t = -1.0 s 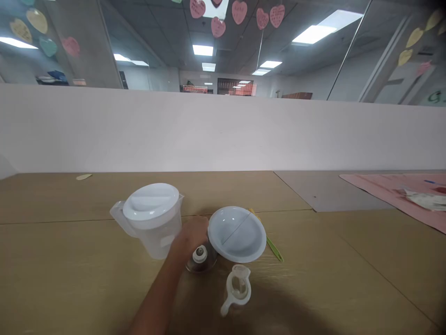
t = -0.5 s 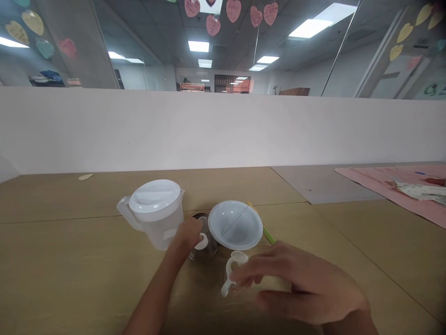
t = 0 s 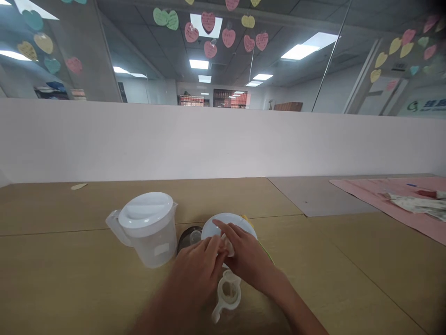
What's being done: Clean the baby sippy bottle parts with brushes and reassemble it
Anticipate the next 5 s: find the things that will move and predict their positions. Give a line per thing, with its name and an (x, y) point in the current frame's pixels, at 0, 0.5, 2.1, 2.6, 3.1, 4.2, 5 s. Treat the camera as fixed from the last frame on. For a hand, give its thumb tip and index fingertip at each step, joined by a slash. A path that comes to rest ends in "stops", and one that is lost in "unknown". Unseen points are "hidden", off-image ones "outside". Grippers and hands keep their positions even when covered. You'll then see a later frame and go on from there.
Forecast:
clear baby bottle with white handles: (229, 291) (229, 291) (224, 288) (225, 285) (224, 283) (218, 288) (219, 286)
white screw collar ring: (226, 248) (232, 252) hidden hidden (231, 326) (227, 265) (227, 274)
silicone bottle nipple: (224, 243) (227, 244) hidden hidden hidden (231, 260) (232, 267)
left hand: (221, 251)/(223, 254) (222, 251)/(219, 263) (221, 307)/(221, 275) (221, 303)/(222, 274) (222, 303)/(224, 276) (224, 296)/(216, 259) (219, 293)/(221, 269)
right hand: (226, 253)/(213, 222) (225, 247)/(219, 219) (237, 278)/(236, 286) unknown

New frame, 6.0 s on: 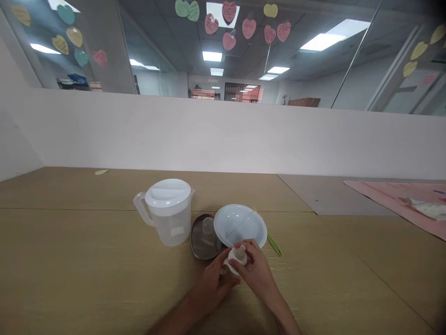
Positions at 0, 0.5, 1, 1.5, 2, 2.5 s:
right hand: (233, 259)/(234, 247) (236, 264)/(235, 242) (243, 283)/(240, 274) (243, 271)/(241, 243) (231, 261)/(236, 247) (229, 257)/(241, 254)

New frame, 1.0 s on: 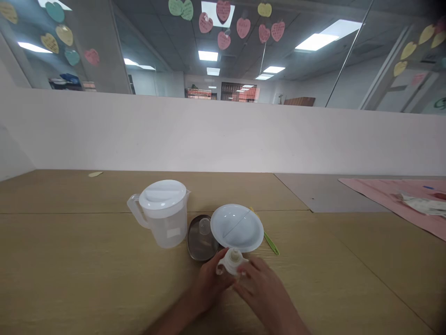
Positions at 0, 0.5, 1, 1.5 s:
right hand: (240, 283)/(236, 275) (240, 272)/(238, 243) (228, 262)/(233, 248) (226, 258)/(238, 254)

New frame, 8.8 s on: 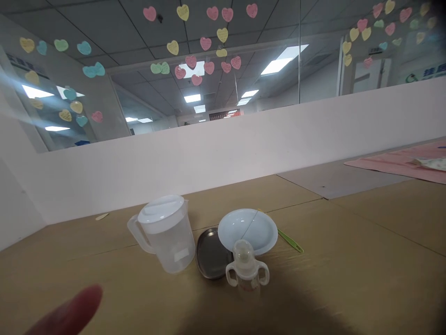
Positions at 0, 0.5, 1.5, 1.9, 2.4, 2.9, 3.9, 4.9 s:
clear baby bottle with white handles: (248, 280) (249, 277) (255, 272) (255, 271) (255, 272) (255, 273) (253, 274) (250, 280)
white screw collar ring: (245, 266) (247, 263) (253, 258) (254, 257) (254, 257) (254, 258) (247, 230) (275, 180)
clear dome bottle cap: (243, 252) (244, 249) (248, 241) (249, 233) hidden hidden hidden hidden
silicone bottle nipple: (244, 255) (245, 252) (250, 247) (252, 245) (252, 244) (250, 236) (246, 219) (276, 173)

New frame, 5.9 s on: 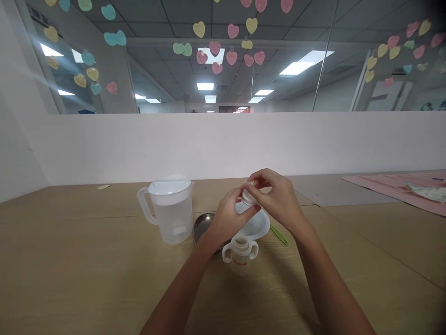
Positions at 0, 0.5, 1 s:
white screw collar ring: (249, 196) (247, 201) (243, 211)
left hand: (259, 205)/(257, 190) (259, 213)/(257, 190) (244, 220)/(247, 206)
right hand: (249, 185)/(248, 184) (248, 195)/(247, 202) (258, 199)/(259, 196)

